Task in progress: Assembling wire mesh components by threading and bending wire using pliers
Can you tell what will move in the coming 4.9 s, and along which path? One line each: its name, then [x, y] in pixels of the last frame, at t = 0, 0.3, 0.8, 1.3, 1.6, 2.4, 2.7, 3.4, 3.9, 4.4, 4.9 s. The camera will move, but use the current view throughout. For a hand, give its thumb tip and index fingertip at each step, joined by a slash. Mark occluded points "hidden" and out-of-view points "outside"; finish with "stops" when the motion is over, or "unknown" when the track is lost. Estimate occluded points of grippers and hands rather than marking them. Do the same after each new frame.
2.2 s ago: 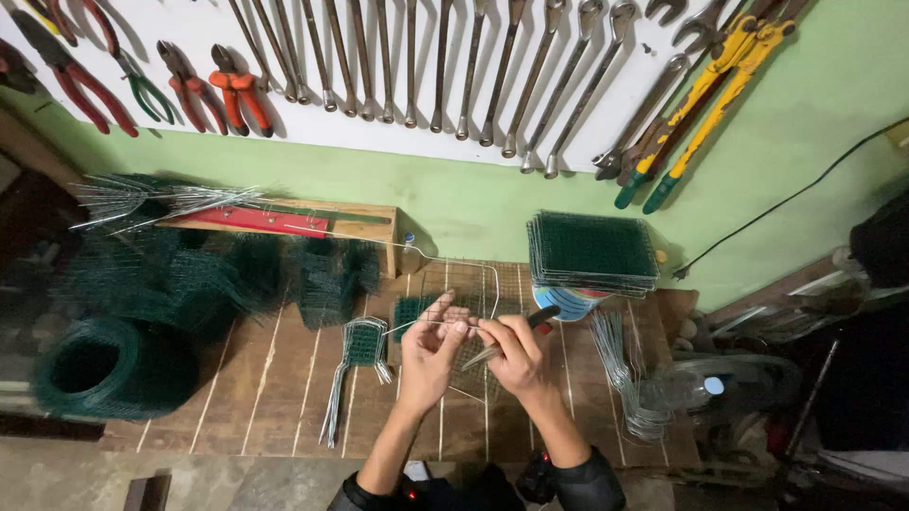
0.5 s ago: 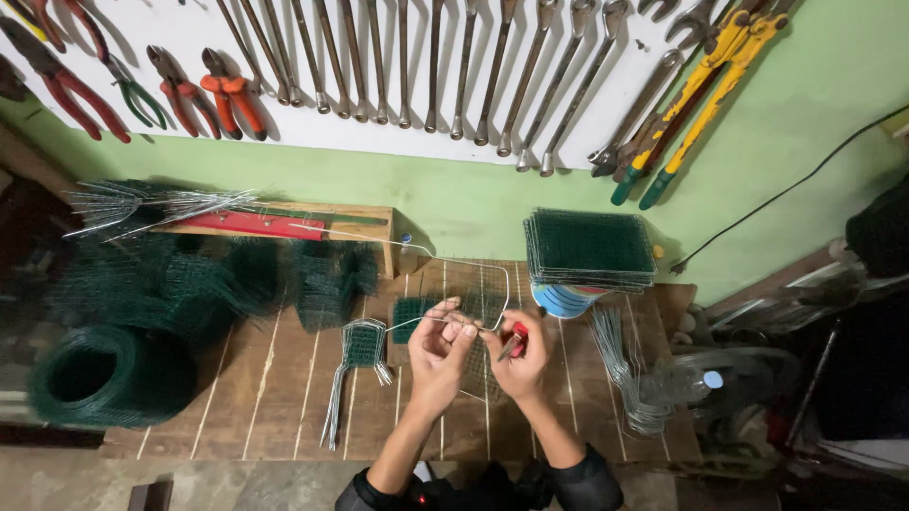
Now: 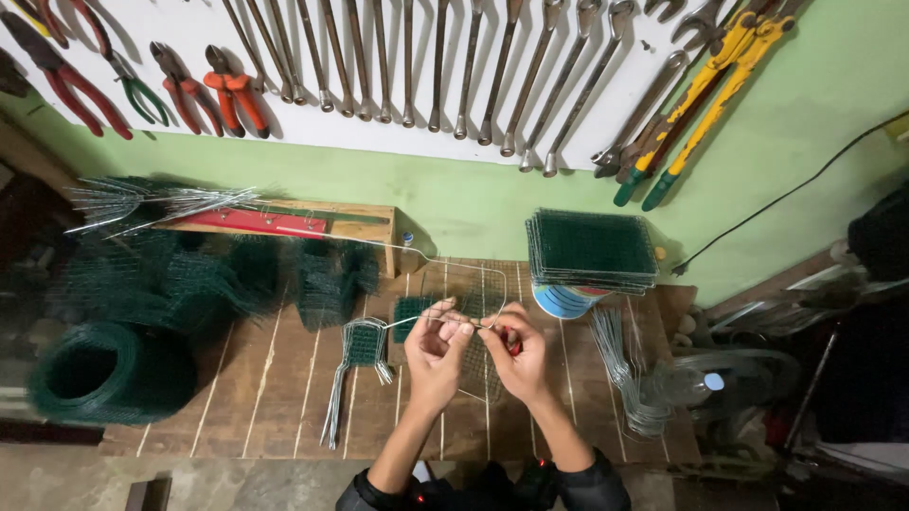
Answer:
red-handled long-nose pliers: [513, 342] [513, 339] [495, 346] [487, 345] [486, 346] [485, 342] [502, 329] [496, 330] [494, 332] [516, 308] [496, 333]
left hand: [468, 328]/[454, 302] [469, 329]/[455, 304] [464, 320]/[450, 296] [465, 323]/[447, 299] [464, 322]/[448, 301] [460, 322]/[442, 303] [463, 325]/[449, 299] [466, 330]/[443, 324] [454, 323]/[437, 303] [460, 323]/[452, 302] [463, 326]/[444, 301]
right hand: [482, 332]/[485, 325] [483, 329]/[488, 326] [498, 328]/[484, 322] [483, 335]/[473, 329] [482, 335]/[470, 323] [478, 337]/[481, 323] [481, 331]/[495, 308] [483, 327]/[486, 313] [475, 332]/[487, 318] [486, 330]/[501, 305] [478, 329]/[496, 325]

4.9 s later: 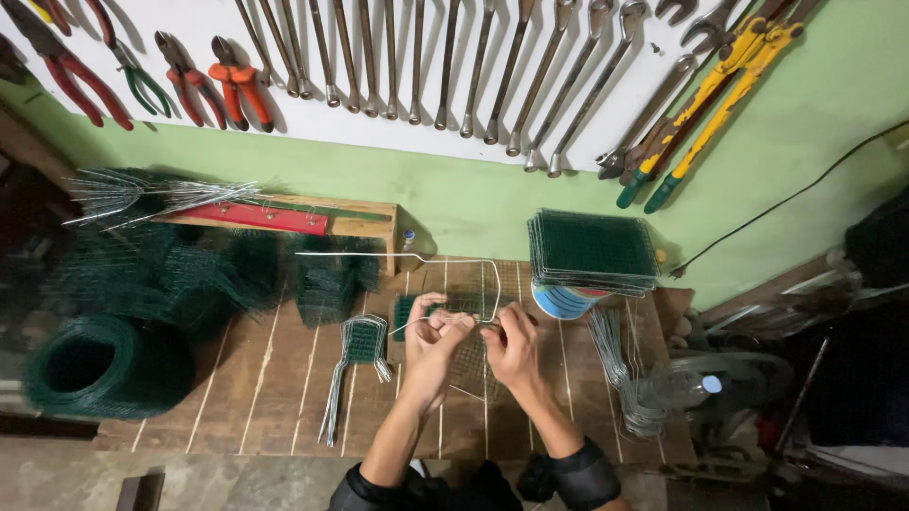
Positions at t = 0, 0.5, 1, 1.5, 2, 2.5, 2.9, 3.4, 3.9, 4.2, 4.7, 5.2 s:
bent wire frame: [449, 288] [458, 283] [466, 294] [466, 298] [463, 283] [511, 273] [527, 277] [534, 286] [518, 295] [508, 294] [504, 289] [490, 289]
small green wire mesh piece: [463, 290] [471, 285] [480, 295] [480, 298] [479, 284] [506, 272] [520, 275] [530, 286] [522, 293] [519, 293] [508, 292] [495, 294]
red-handled long-nose pliers: [497, 329] [508, 333] [529, 310] [526, 311] [527, 320] [559, 310] [575, 316] [578, 323] [564, 329] [557, 330] [550, 329] [536, 330]
left hand: [465, 322]/[446, 296] [468, 317]/[454, 292] [474, 319]/[462, 299] [475, 320]/[459, 301] [478, 315]/[470, 297] [489, 299]/[481, 282] [516, 320]/[507, 295] [528, 336]/[519, 303] [513, 334]/[505, 304] [511, 331]/[502, 306] [491, 320]/[491, 308] [479, 315]/[471, 317]
right hand: [480, 325]/[497, 321] [487, 339]/[503, 316] [493, 328]/[511, 305] [491, 324]/[514, 311] [525, 321]/[516, 319] [541, 304]/[537, 316] [556, 307]/[553, 320] [559, 313]/[557, 330] [546, 320]/[541, 334] [540, 319]/[535, 332] [529, 321]/[533, 338] [514, 319]/[530, 341]

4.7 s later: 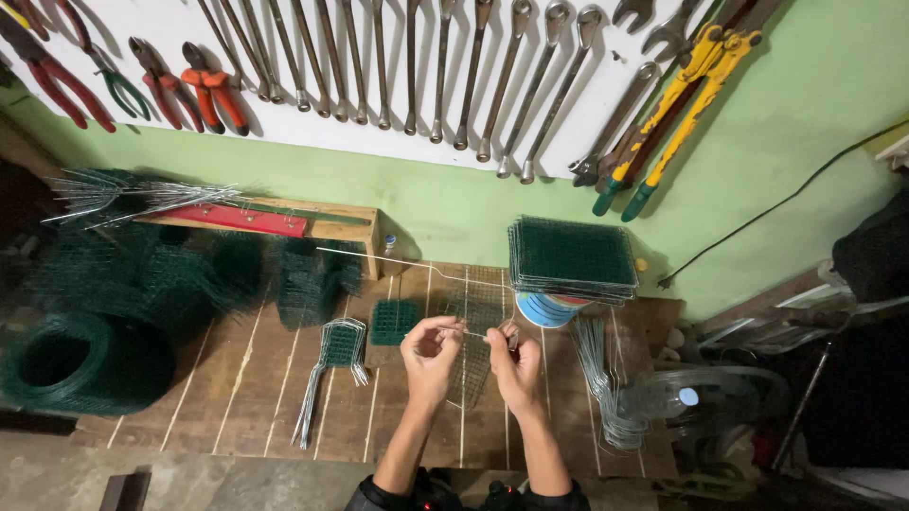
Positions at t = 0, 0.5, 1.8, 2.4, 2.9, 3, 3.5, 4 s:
bent wire frame: [469, 301] [455, 301] [444, 292] [440, 299] [428, 299] stops
small green wire mesh piece: [473, 304] [461, 305] [449, 295] [442, 299] [437, 297] stops
red-handled long-nose pliers: [513, 342] [498, 342] [487, 332] [495, 327] [464, 346] stops
left hand: [456, 331]/[456, 319] [445, 327]/[436, 329] [438, 324]/[438, 301] [431, 341]/[438, 313] [432, 327]/[434, 310] stops
right hand: [492, 333]/[496, 350] [476, 331]/[492, 353] [468, 320]/[469, 339] [477, 318]/[477, 333] [454, 343]/[460, 336] [454, 343]/[462, 331] stops

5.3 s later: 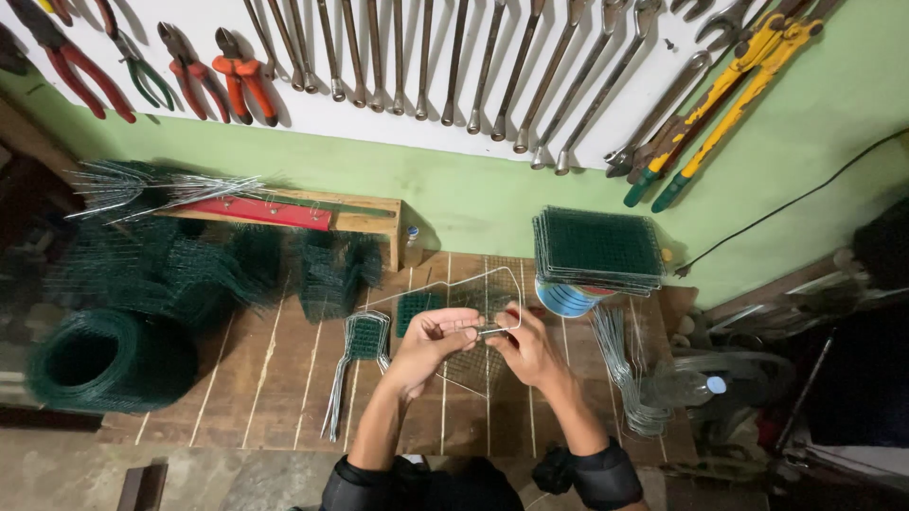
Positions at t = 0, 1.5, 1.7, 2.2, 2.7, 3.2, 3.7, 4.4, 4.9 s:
bent wire frame: [472, 302] [465, 302] [463, 295] [466, 295] [465, 302] [483, 301] [484, 289] stops
red-handled long-nose pliers: [507, 328] [499, 340] [498, 349] [509, 333] [523, 323] [536, 319] [522, 331] stops
left hand: [471, 333]/[477, 314] [467, 333]/[469, 318] [467, 328]/[462, 305] [477, 334]/[478, 313] [461, 323]/[438, 285] [445, 313]/[440, 307] [467, 316]/[458, 309] [490, 329]/[487, 296] [485, 325]/[480, 301]
right hand: [488, 338]/[497, 324] [480, 341]/[491, 339] [480, 348]/[494, 345] [496, 315]/[488, 315] [506, 319]/[505, 311] [519, 307]/[519, 281] [505, 315]/[492, 313] [515, 312]/[501, 316] [509, 318]/[496, 325]

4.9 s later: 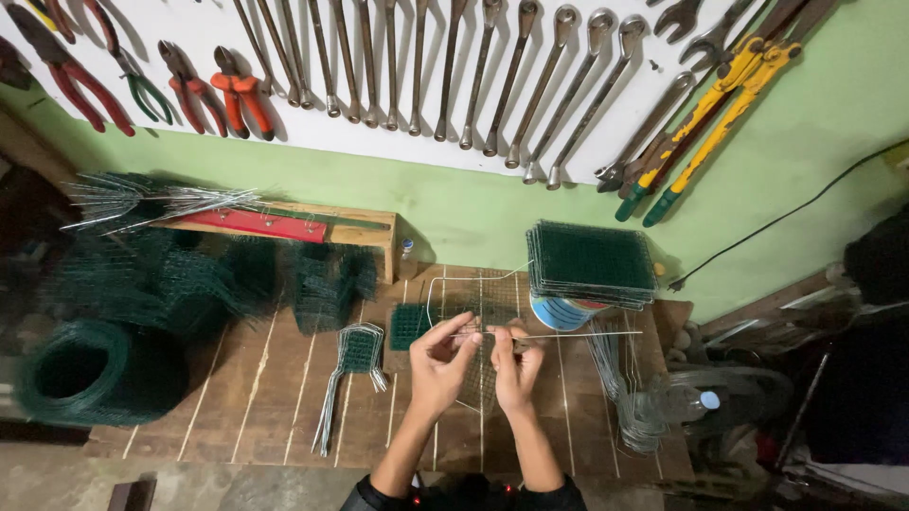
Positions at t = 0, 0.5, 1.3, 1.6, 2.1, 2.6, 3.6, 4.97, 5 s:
bent wire frame: [476, 304] [462, 304] [454, 303] [456, 305] [468, 310] [475, 310] [475, 316] [477, 308] [477, 308]
small green wire mesh piece: [472, 302] [460, 301] [451, 302] [453, 303] [465, 308] stops
red-handled long-nose pliers: [517, 346] [509, 337] [483, 350] [483, 351] [480, 352] [507, 326] [504, 331] [517, 348] [517, 348]
left hand: [477, 338]/[473, 314] [463, 337]/[464, 311] [464, 334]/[461, 313] [464, 335]/[461, 314] [458, 334]/[464, 316] [461, 338]/[469, 317] [459, 337]/[466, 319] [471, 340]/[469, 315] [471, 339]/[468, 314]
right hand: [501, 332]/[488, 338] [493, 328]/[487, 318] [478, 347]/[481, 336] [478, 348]/[480, 334] [476, 342]/[464, 350] [481, 344]/[486, 319] [475, 352]/[484, 326] [512, 328]/[500, 336] [513, 327]/[501, 336]

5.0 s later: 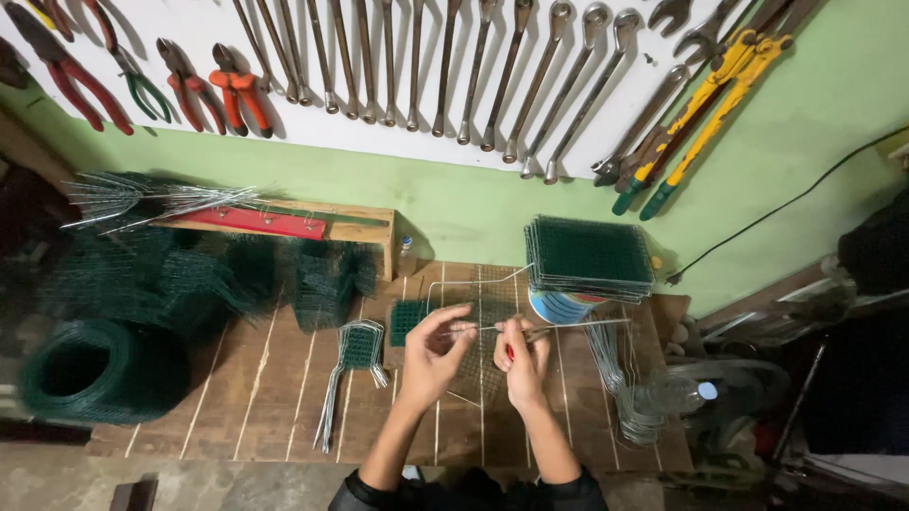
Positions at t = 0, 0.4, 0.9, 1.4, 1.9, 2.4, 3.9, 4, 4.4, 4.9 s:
bent wire frame: [477, 304] [466, 298] [460, 301] [460, 301] [461, 300] [453, 295] [449, 301] stops
left hand: [472, 334]/[469, 310] [478, 339]/[474, 311] [477, 335]/[472, 312] [476, 334]/[470, 311] [476, 337]/[470, 308] [472, 328]/[460, 297] [468, 330]/[457, 298] [468, 330]/[456, 299] [473, 332]/[454, 292] [468, 329]/[450, 291]
right hand: [513, 322]/[502, 331] [503, 323]/[495, 332] [499, 323]/[497, 338] [502, 324]/[498, 336] [502, 324]/[494, 330] [500, 333]/[492, 324] [494, 327]/[489, 331] stops

